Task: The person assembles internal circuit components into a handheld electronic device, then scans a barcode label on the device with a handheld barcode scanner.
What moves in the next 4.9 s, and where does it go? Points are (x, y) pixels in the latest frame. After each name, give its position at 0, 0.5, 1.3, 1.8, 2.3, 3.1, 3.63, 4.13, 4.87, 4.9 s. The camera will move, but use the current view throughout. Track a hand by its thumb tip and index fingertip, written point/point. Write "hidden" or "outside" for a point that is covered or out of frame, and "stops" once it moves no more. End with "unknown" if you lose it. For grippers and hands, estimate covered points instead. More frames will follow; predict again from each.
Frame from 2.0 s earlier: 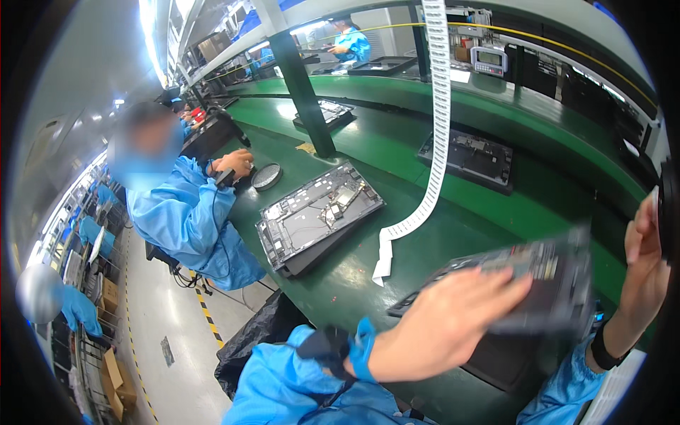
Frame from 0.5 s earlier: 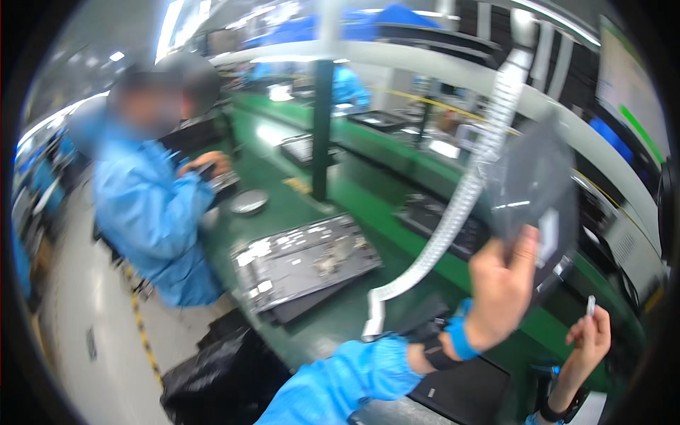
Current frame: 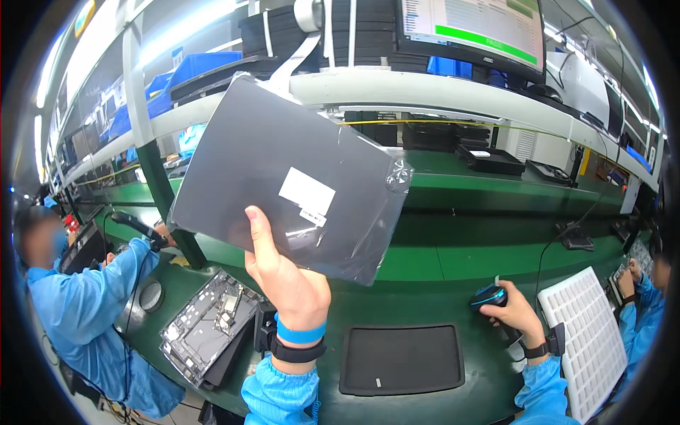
gray tablet housing: (289, 181) (323, 190) (336, 201) (327, 199) (235, 188) (239, 35) (253, 64) (220, 74) hidden hidden
black and blue barcode scanner: (493, 303) (451, 301) (428, 294) (435, 292) (453, 287) (462, 295) (453, 300) (452, 299) (461, 297) (460, 296)
small barcode sticker: (497, 280) (466, 244) (442, 247) (447, 246) (459, 263) (469, 273) (460, 278) stops
left hand: (246, 209)/(263, 194) (294, 217)/(300, 208) (307, 226)/(326, 225) (300, 223)/(312, 213) (221, 242)/(232, 232) (204, 54)/(214, 38) (224, 68)/(214, 78) (181, 76)/(182, 84) (220, 355)/(216, 349) (219, 354)/(215, 348)
right hand: (485, 307)/(499, 284) (438, 328)/(473, 244) (419, 322)/(450, 247) (422, 324)/(453, 247) (451, 304)/(464, 267) (463, 309)/(471, 278) (454, 314)/(463, 284) (454, 313)/(462, 284) (461, 310)/(464, 279) (460, 308)/(465, 276)

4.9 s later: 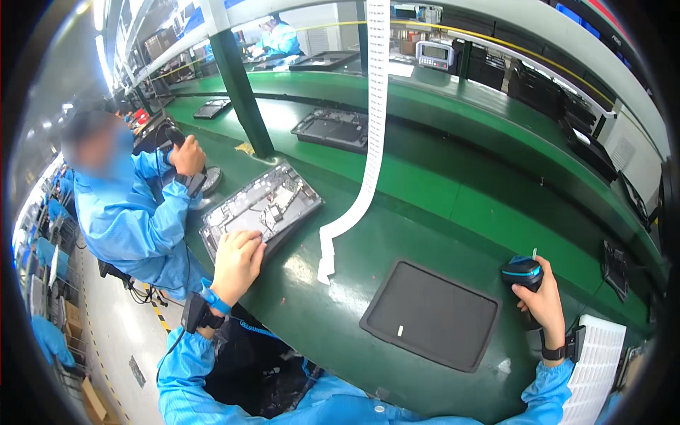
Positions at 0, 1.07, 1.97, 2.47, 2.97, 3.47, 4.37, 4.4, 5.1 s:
black foam mat: (429, 316) (246, 61) outside outside stops
gray tablet housing: (261, 211) (244, 221) (244, 221) (244, 221) (244, 221) (259, 226) (373, 302) (387, 314) (442, 335)
circuit board: (278, 204) hidden (274, 199) (274, 199) (274, 199) (277, 215) (382, 300) (397, 315) (449, 337)
small barcode sticker: (534, 253) outside hidden hidden hidden hidden (578, 290) (578, 291) (520, 304)
left hand: (262, 249)/(260, 242) (162, 198)/(154, 174) outside outside (249, 275)/(249, 266) (265, 268)/(254, 239) (280, 319)/(295, 311) (305, 329)/(318, 324) (387, 369)/(415, 330)
right hand: (518, 289)/(536, 257) outside unknown

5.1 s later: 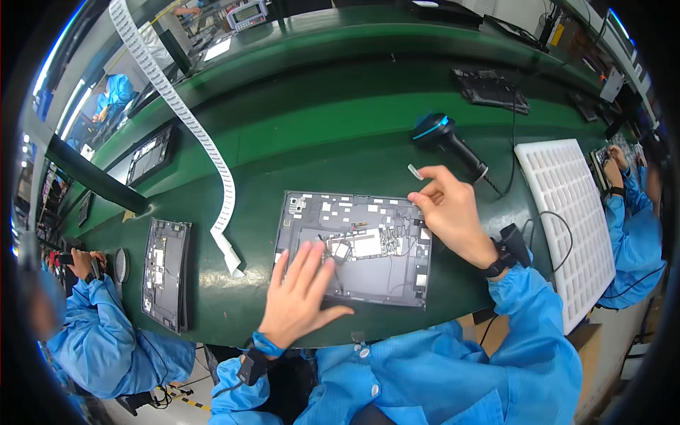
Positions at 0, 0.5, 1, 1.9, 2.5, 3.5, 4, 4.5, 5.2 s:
black and blue barcode scanner: (442, 138) (442, 138) (442, 138) (369, 162) (348, 180) (415, 112) (453, 91) (339, 220) (350, 214)
gray tablet housing: (354, 250) (197, 192) (279, 94) (182, 85) (216, 87) (333, 226) (315, 228) (213, 107) (198, 105)
circuit board: (367, 245) hidden hidden hidden hidden (357, 221) (354, 230) hidden hidden
small barcode sticker: (415, 172) (302, 207) (317, 146) (223, 117) (255, 133) hidden hidden (249, 169) (233, 163)
left hand: (345, 307)/(329, 262) (172, 256)/(170, 225) (233, 129)/(255, 108) (163, 129)/(177, 110) (201, 135)/(219, 124) (366, 274)/(361, 238) (346, 267)/(344, 255) (174, 172)/(177, 177) (152, 164)/(169, 192)
right hand: (412, 195)/(419, 171) (310, 201)/(308, 213) (361, 136)/(388, 157) (354, 210)/(341, 176) (348, 226)/(332, 190) (399, 152)/(392, 130) (420, 141)/(415, 109) (357, 258)/(334, 212) (360, 253)/(345, 223)

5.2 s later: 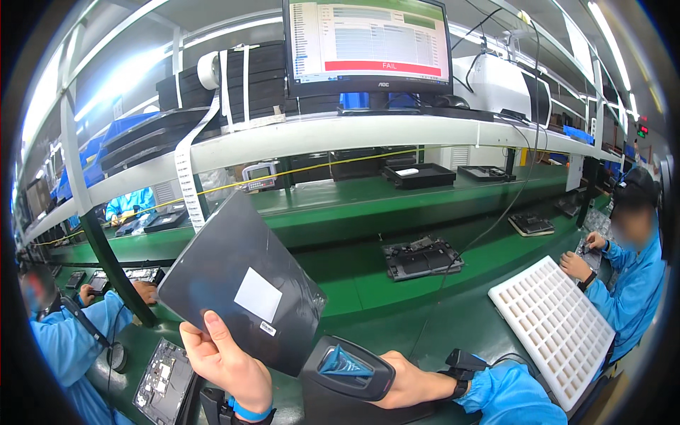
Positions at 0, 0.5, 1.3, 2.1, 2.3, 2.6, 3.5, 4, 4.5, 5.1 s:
black and blue barcode scanner: (348, 370) (446, 297) (416, 401) (444, 325) (441, 320) stops
gray tablet housing: (244, 282) (353, 401) stops
circuit board: hidden (373, 404) outside (369, 395) (372, 380) (364, 382) (358, 390) (368, 388) stops
left hand: (206, 312)/(215, 335) outside outside/(351, 414) (346, 400)/(346, 394) (342, 371)/(348, 378) (335, 379)/(335, 369) (338, 395)/(341, 375) (346, 406)/(349, 375) (345, 399)/(350, 376) (344, 380)/(346, 366)
right hand: (357, 396)/(345, 375) (430, 330)/(430, 312) (432, 422)/(428, 413) (454, 340)/(461, 326) (414, 366)/(410, 354) (385, 374)/(383, 373) (380, 383)/(378, 376) (399, 400)/(400, 387) (401, 400)/(402, 390) (396, 405)/(389, 388)

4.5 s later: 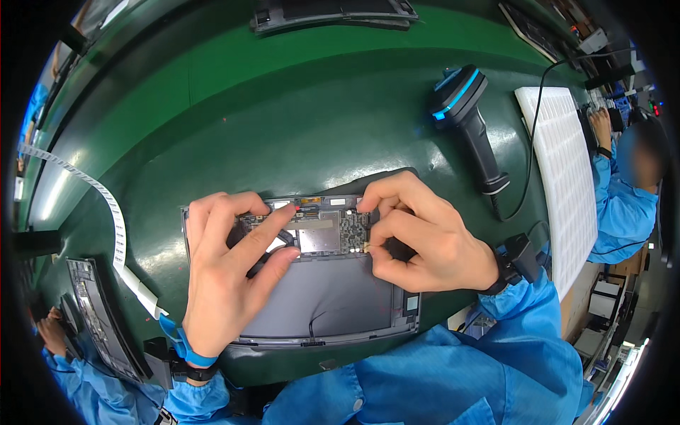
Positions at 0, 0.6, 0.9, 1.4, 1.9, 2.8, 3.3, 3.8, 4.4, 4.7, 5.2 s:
gray tablet housing: (305, 272) (305, 272) (303, 274) (269, 129) (180, 54) (180, 34) stops
black foam mat: (361, 182) (361, 182) (375, 187) hidden hidden (170, 50) stops
gray tablet housing: (335, 13) (335, 13) (315, 6) (299, 12) outside (308, 241) (308, 241) (308, 241) (308, 241) (308, 241) (309, 228)
black foam mat: hidden hidden (350, 34) (334, 34) hidden hidden hidden hidden hidden hidden hidden
circuit board: (321, 232) (315, 230) (306, 232) (276, 82) (239, 51) (190, 15) (190, 15) (190, 15) (190, 15) (190, 15) hidden
circuit board: hidden outside outside outside (295, 17) (306, 189) (306, 189) (306, 189) (306, 189) (310, 187) (316, 184)
long white strip of barcode labels: (98, 191) (98, 191) (98, 191) (98, 191) (98, 191) (98, 191) (65, 173) (60, 180) hidden hidden hidden
small barcode sticker: hidden hidden hidden hidden hidden hidden hidden hidden (150, 262) (116, 225) hidden
left hand: (285, 258)/(283, 213) (273, 233)/(271, 199) (239, 23)/(210, 39) (241, 29)/(233, 36) outside (130, 264)/(119, 259) (130, 251)/(112, 249) (124, 238)/(119, 221) (169, 254)/(172, 256) (167, 252)/(163, 260) (323, 314)/(318, 304)
right hand: (380, 253)/(384, 240) (372, 262)/(361, 234) (382, 329)/(368, 290) (347, 194)/(320, 139) (291, 60)/(279, 28) unknown

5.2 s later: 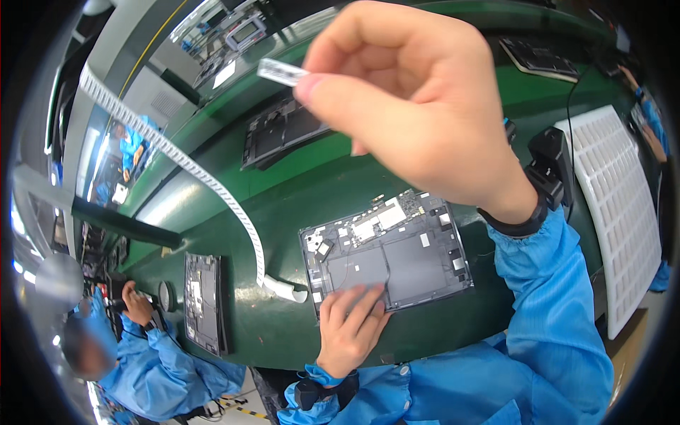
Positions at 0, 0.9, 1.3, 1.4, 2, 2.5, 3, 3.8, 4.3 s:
black and blue barcode scanner: (509, 132) (509, 132) (509, 132) (509, 132) (510, 144) (443, 188) (342, 315) (450, 157) (421, 235)
gray tablet housing: (385, 253) (208, 193) (184, 144) (178, 140) (130, 175) (120, 184) (153, 167) (392, 240) (392, 240)
circuit board: (382, 218) hidden hidden hidden hidden hidden hidden (403, 250) (396, 248)
small barcode sticker: (283, 73) (260, 141) (273, 181) (287, 174) (139, 211) (155, 200) (227, 192) hidden hidden
left hand: (387, 318)/(382, 305) (201, 249)/(203, 217) (200, 219)/(212, 175) (205, 220)/(212, 176) (120, 212)/(113, 194) (136, 209)/(126, 201) (205, 203)/(185, 193) (417, 293)/(405, 254) (437, 287)/(419, 246)
right hand: (327, 70)/(331, 72) (297, 131)/(299, 153) (280, 182)/(297, 192) (286, 176)/(312, 183) (511, 173)/(528, 159) (450, 255)/(442, 218) (369, 352)/(324, 274) (452, 222)/(427, 145) (450, 273)/(438, 261)

